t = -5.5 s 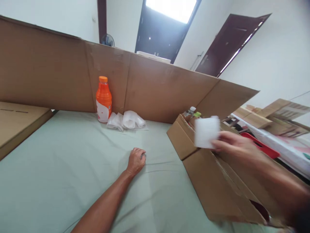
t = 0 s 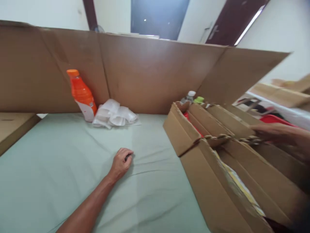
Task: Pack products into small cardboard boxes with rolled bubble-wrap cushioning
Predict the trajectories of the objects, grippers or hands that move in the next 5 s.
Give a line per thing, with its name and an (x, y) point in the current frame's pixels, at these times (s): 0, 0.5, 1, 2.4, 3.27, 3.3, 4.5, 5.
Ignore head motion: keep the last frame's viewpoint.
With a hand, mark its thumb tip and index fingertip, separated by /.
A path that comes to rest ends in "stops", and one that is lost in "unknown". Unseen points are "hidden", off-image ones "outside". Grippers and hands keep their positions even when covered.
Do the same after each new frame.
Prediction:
cardboard box with blue and white snack packets: (222, 191) (222, 191) (222, 191) (222, 191) outside (89, 232) (71, 151) (68, 150)
left hand: (129, 156)/(133, 155) (128, 156)/(133, 154) (128, 156)/(133, 155) (129, 156)/(134, 154) (57, 232)/(61, 198) outside/(54, 204) (57, 176)/(51, 168) (56, 175)/(53, 168)

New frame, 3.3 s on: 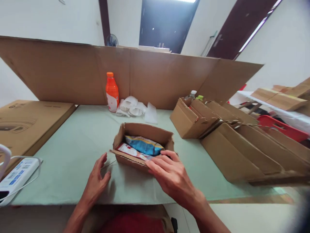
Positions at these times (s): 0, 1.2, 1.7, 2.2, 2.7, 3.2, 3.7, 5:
cardboard box with blue and white snack packets: (143, 149) (109, 128) (107, 127) (111, 122) stops
bubble-wrap strip: (151, 113) (151, 113) (150, 112) (147, 128) (141, 158) (140, 160) (138, 158) (138, 169)
left hand: (109, 168)/(107, 154) (104, 141)/(98, 137) (102, 141)/(97, 138) (120, 164)/(119, 145) (139, 183)/(144, 162) (136, 172)/(137, 159) (135, 173)/(135, 157) (130, 168)/(132, 152)
right hand: (157, 168)/(151, 164) (139, 138)/(136, 130) (156, 120)/(154, 121) unknown

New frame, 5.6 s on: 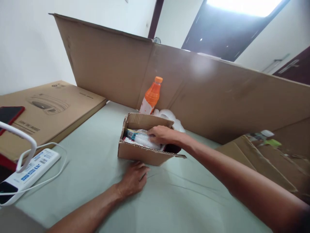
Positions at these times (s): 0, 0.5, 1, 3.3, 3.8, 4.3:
cardboard box with blue and white snack packets: (148, 141) (148, 141) (148, 141) (92, 85) (98, 91) (98, 91)
cardboard box with red snack packets: (249, 162) (249, 162) (249, 162) (249, 162) (249, 162) (249, 172)
left hand: (145, 175)/(150, 173) (144, 174)/(150, 173) (119, 159)/(111, 144) (94, 103)/(79, 92) (132, 165)/(132, 154) outside
right hand: (151, 138)/(151, 139) (147, 143)/(142, 144) (184, 171)/(182, 157) (135, 156)/(133, 147) (132, 159)/(129, 149) (268, 176)/(276, 169)

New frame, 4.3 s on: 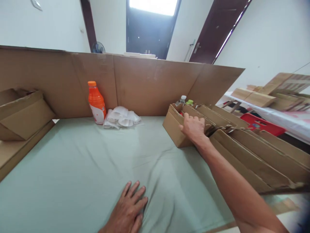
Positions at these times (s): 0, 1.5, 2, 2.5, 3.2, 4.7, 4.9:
cardboard box with red snack packets: (179, 126) (102, 134) (103, 134) (98, 136) stops
bubble-wrap strip: (120, 113) (120, 113) (136, 107) (158, 168) (152, 190) (134, 180) (132, 177)
left hand: (137, 215)/(149, 201) (93, 153)/(83, 145) (93, 153)/(83, 146) (89, 157)/(68, 146) (128, 214)/(142, 209) (129, 190)/(135, 175) (130, 191)/(134, 177)
right hand: (181, 124)/(184, 117) (129, 127)/(126, 126) (139, 106)/(139, 102) (153, 166)/(154, 167) (170, 192)/(167, 186) (149, 224)/(141, 204) (145, 204)/(136, 202)

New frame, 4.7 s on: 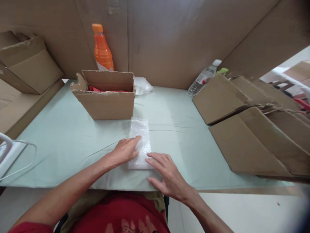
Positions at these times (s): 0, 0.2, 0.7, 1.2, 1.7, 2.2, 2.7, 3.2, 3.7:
cardboard box with red snack packets: (107, 96) (107, 96) (107, 96) (107, 96) (107, 96) (107, 96) (107, 96) (112, 118) (108, 125)
bubble-wrap strip: (139, 144) (138, 141) (135, 141) (131, 138) (131, 148) (121, 155) (142, 139) (151, 137) (102, 110)
left hand: (135, 150)/(142, 140) (135, 151)/(141, 140) (134, 152)/(133, 139) (128, 147)/(131, 143) (127, 151)/(131, 146) (119, 155)/(115, 140) (100, 111)/(97, 91) (94, 133)/(103, 130) (83, 141)/(92, 139)
right hand: (149, 176)/(145, 162) (148, 162)/(140, 160) (143, 146)/(139, 146) (144, 150)/(138, 149) (140, 157)/(137, 149) (132, 156)/(129, 151) (145, 138)/(144, 140) (153, 136)/(151, 135) (123, 114)/(128, 116)

